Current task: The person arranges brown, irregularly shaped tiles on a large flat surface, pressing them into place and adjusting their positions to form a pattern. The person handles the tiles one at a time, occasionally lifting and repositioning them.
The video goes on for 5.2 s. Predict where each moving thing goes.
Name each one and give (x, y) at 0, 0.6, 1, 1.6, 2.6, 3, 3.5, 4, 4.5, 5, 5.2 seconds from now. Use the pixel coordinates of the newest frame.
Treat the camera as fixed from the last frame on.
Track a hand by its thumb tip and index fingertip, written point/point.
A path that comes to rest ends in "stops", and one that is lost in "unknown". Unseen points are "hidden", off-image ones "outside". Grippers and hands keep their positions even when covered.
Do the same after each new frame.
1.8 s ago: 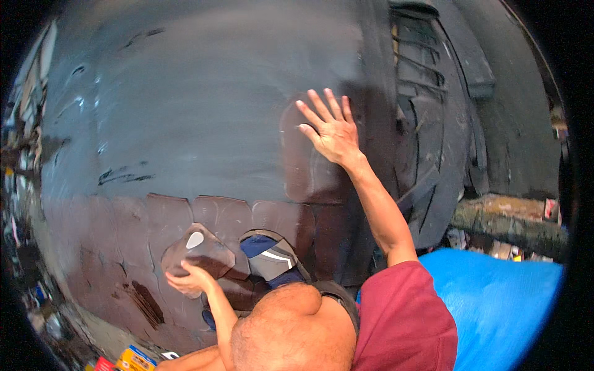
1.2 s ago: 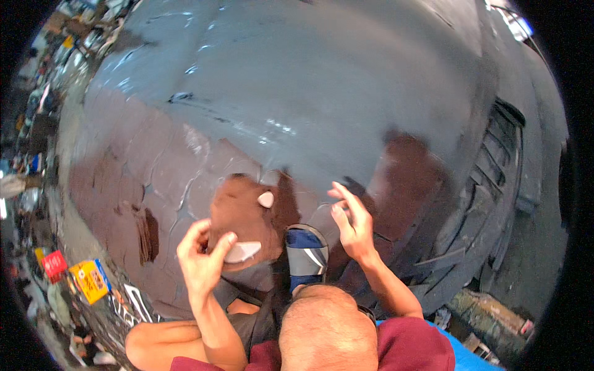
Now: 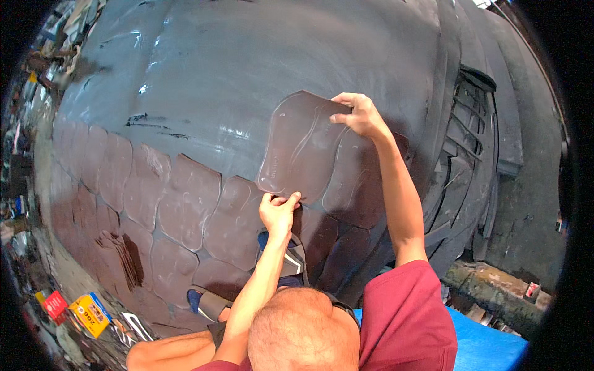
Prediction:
stack of brown tiles: (116, 260) (116, 260) (116, 260) (116, 260) (116, 260) (116, 260) (116, 260) (116, 260) (124, 254) (99, 248) (119, 232)
brown tile: hidden hidden hidden (135, 172) (233, 121) (235, 122) (218, 124) stops
left hand: (298, 192)/(286, 190) (236, 208)/(223, 208) (123, 276)/(131, 287) (145, 174)/(137, 161) (239, 165)/(233, 166) (241, 164)/(234, 167) (149, 240)/(142, 241) (131, 276)/(141, 281) (128, 263)/(153, 264) (111, 268)/(111, 272) (133, 264)/(128, 273)
right hand: (335, 119)/(332, 105) (290, 165)/(289, 141) (280, 170)/(279, 147) (245, 117)/(246, 74) (255, 83)/(245, 64) (255, 86)/(245, 67) (216, 173)/(195, 148) (212, 165)/(201, 142) (153, 172)/(140, 162) (200, 140)/(191, 140) (189, 132)/(180, 134)

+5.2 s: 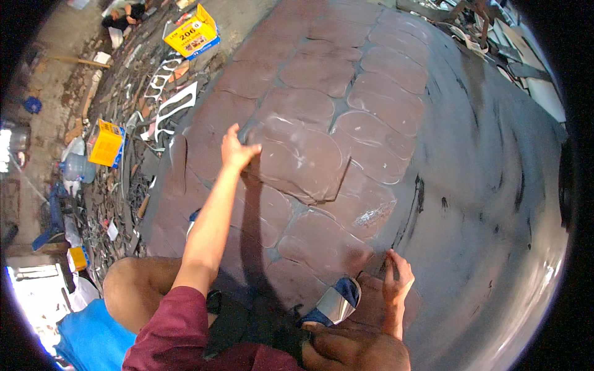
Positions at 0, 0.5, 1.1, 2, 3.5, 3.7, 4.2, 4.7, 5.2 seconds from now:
brown tile: hidden (409, 206) (412, 260) (408, 256) stops
brown tile: hidden hidden hidden hidden hidden hidden hidden (488, 176) (446, 158)
left hand: (261, 144)/(248, 130) (396, 225)/(395, 208) (368, 255)/(365, 247) (266, 139)/(253, 133) (400, 185)/(415, 177) (350, 141)/(352, 125) (271, 148)/(258, 137) (461, 153)/(455, 134) (411, 143)/(408, 138)
right hand: (391, 262)/(392, 254) (442, 270)/(454, 264) (431, 272)/(438, 265) (435, 289)/(450, 284) (452, 215)/(461, 209) (453, 222)/(468, 216) (424, 240)/(443, 234) (496, 215)/(510, 205) (467, 177)/(479, 165)

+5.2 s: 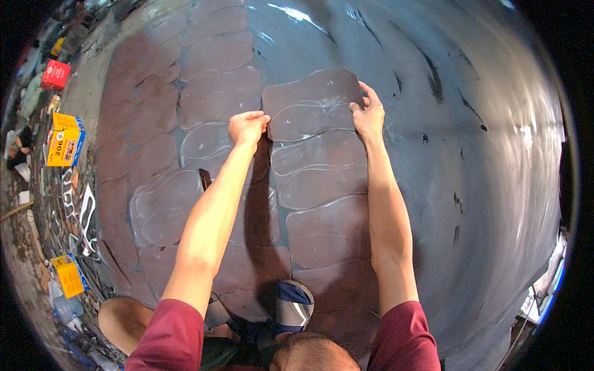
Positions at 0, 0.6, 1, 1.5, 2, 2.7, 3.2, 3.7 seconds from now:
stack of brown tiles: (169, 206) (169, 206) (179, 212) (134, 149) (155, 61) stops
brown tile with white patches: hidden hidden hidden hidden hidden (217, 46) (267, 73) (274, 45)
brown tile: hidden hidden hidden hidden hidden hidden (235, 85) (190, 99)
left hand: (268, 117)/(263, 114) (290, 140)/(283, 128) (159, 216)/(141, 222) (127, 163)/(113, 155) (165, 135)/(149, 134) (244, 44)/(245, 35) (215, 83)/(195, 76) (154, 90)/(144, 88)
right hand: (353, 105)/(359, 83) (349, 106)/(357, 84) (323, 109)/(329, 95) (341, 83)/(346, 72) (297, 116)/(292, 107) (268, 58)/(239, 37) (292, 83)/(268, 74) (339, 21)/(324, 26)

